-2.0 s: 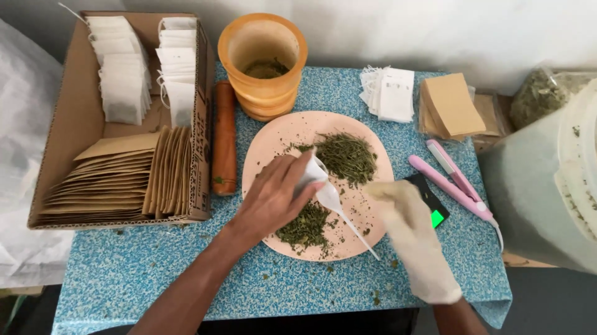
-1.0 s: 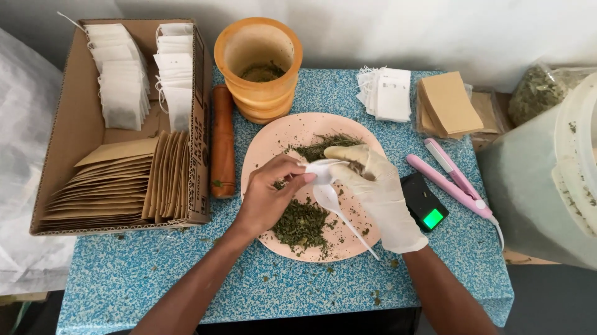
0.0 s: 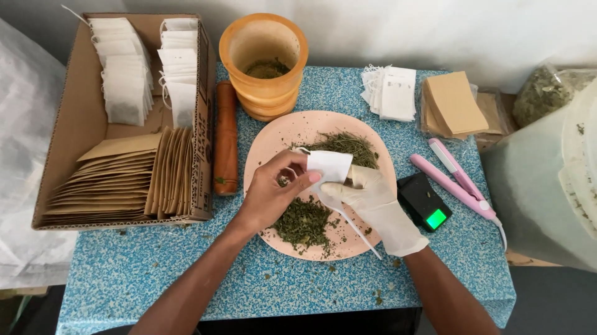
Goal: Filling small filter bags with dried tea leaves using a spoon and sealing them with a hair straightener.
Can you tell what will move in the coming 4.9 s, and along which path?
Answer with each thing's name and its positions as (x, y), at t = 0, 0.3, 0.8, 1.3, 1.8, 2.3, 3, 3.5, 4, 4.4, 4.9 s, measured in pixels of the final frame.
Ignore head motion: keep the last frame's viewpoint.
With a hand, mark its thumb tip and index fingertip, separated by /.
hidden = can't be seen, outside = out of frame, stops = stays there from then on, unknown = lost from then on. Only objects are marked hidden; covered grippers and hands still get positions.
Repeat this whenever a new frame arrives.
white filter bag with tea leaves: (326, 171) (324, 168) (325, 166) (322, 167) (324, 170) (320, 163) (323, 171) (321, 179) (324, 188) (320, 184) (323, 182)
left hand: (317, 174)/(315, 168) (312, 171)/(310, 174) (314, 171)/(311, 174) (312, 171)/(312, 174) (322, 187)/(316, 178) (318, 182)/(308, 178) (317, 183)/(318, 182) (314, 182)/(311, 178) (318, 184)/(317, 189) (315, 181)/(315, 181) (315, 176)/(317, 178)
right hand: (325, 187)/(324, 174) (323, 180)/(321, 171) (329, 180)/(327, 170) (330, 178)/(330, 172) (322, 182)/(328, 164) (328, 178)/(336, 168) (321, 173)/(325, 168) (322, 180)/(326, 169) (331, 174)/(333, 167) stops

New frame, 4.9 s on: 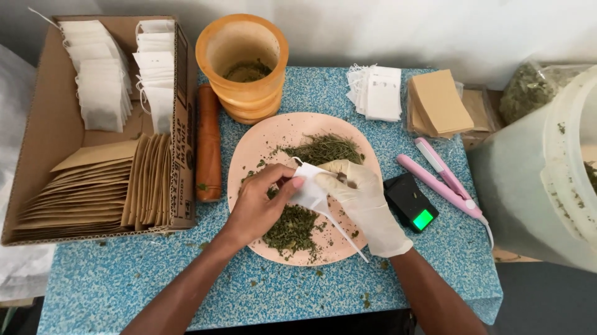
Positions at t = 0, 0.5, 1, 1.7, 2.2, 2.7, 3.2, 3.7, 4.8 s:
white filter bag with tea leaves: (310, 186) (314, 181) (305, 184) (311, 175) (322, 186) (416, 186) (411, 190) (411, 190) (328, 186)
left hand: (299, 181)/(302, 182) (299, 184)/(301, 186) (301, 190)/(305, 186) (302, 184)/(303, 185) (305, 200)/(307, 175) (308, 191)/(311, 175) (306, 187)/(309, 175) (305, 186)/(307, 173) (318, 204)/(318, 180)
right hand: (319, 177)/(319, 174) (326, 166)/(328, 160) (318, 172)/(323, 166) (331, 161)/(331, 156) (336, 178)/(337, 167) (434, 184)/(428, 178) (436, 188)/(454, 183) (432, 189)/(452, 188) (350, 194)/(354, 180)

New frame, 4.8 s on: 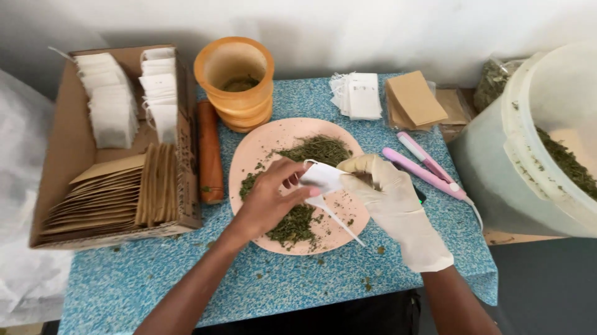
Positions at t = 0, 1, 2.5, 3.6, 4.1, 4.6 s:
white filter bag with tea leaves: (321, 179) (155, 103) (166, 122) stops
white drawstring filter bag: (364, 96) (364, 96) (364, 96) (367, 92) (313, 161) (302, 168)
left hand: (313, 192)/(311, 172) (146, 113)/(138, 109) (273, 155)/(254, 169) (333, 122)/(325, 119) (295, 151)/(296, 159) (307, 182)/(301, 180)
right hand: (341, 180)/(343, 169) (162, 85)/(167, 86) (334, 136)/(336, 133) (383, 95)/(381, 93) (328, 149)/(328, 148) (298, 196)/(307, 178)

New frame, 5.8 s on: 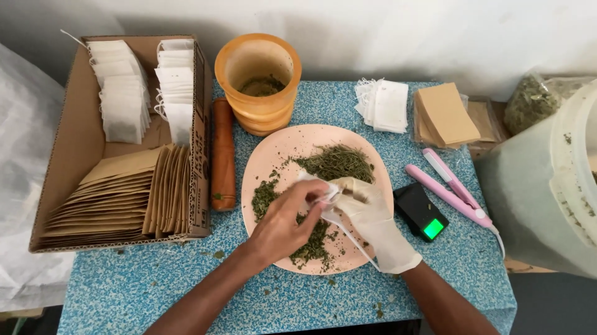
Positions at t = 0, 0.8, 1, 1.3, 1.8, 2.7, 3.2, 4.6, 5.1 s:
white drawstring filter bag: (319, 190) (312, 194) (313, 196) (316, 193) (316, 195) (317, 201) (308, 215) (316, 196) (314, 193)
left hand: (319, 205)/(327, 185) (312, 187)/(310, 184) (311, 189)/(311, 186) (314, 195)/(317, 191) (314, 192)/(319, 189) (323, 205)/(326, 185) (295, 176)/(302, 165) (322, 211)/(328, 186) (318, 206)/(324, 182)
right hand: (326, 193)/(323, 187) (333, 191)/(337, 189) (336, 192)/(332, 184) (323, 204)/(330, 177) (322, 211)/(323, 191) (320, 213)/(341, 218) (321, 215)/(323, 207) (331, 198)/(332, 194) (334, 198)/(333, 193)

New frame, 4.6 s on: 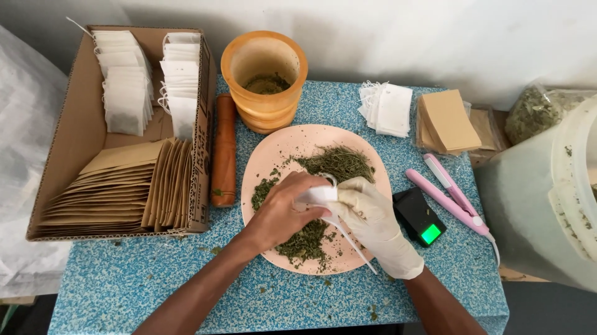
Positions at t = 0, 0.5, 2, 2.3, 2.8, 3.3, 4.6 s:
white drawstring filter bag: (317, 196) (315, 194) (326, 195) (328, 200) (332, 201) (334, 197) (308, 178)
white plastic spoon: (344, 234) (344, 234) (344, 234) (344, 234) (344, 234) (344, 234) (351, 199)
left hand: (322, 212)/(329, 188) (318, 207)/(326, 184) (318, 196)/(329, 194) (314, 201)/(333, 201) (315, 206)/(336, 206) (333, 215)/(339, 186) (321, 192)/(314, 158)
right hand: (332, 199)/(334, 196) (335, 199)/(334, 195) (343, 187)/(334, 207) (339, 191)/(335, 202) (329, 199)/(327, 189) (334, 197)/(333, 187) (353, 196)/(335, 190)

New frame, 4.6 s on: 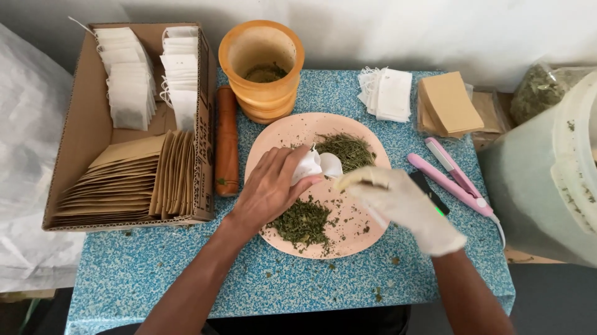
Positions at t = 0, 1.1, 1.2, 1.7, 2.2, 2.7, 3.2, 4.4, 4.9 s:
white drawstring filter bag: (306, 167) (298, 167) (298, 167) (298, 168) (299, 169) (300, 175) (307, 183) (306, 168) (297, 160)
white plastic spoon: (349, 186) (358, 179) (353, 187) (351, 189) (342, 187) (360, 174) (366, 164) (372, 179) (344, 179)
left hand: (319, 181)/(310, 147) (309, 181)/(303, 150) (309, 181)/(303, 150) (311, 184)/(305, 149) (311, 185)/(306, 150) (314, 193)/(308, 152) (321, 202)/(318, 161) (309, 181)/(309, 148) (303, 175)/(298, 139)
right hand: (351, 183)/(334, 178) (355, 169)/(357, 165) (351, 173)/(351, 171) (351, 169)/(352, 179) (348, 171)/(343, 177) (372, 152)/(363, 160) (382, 149)/(374, 153) (391, 176)/(389, 175) (354, 160)/(345, 167)

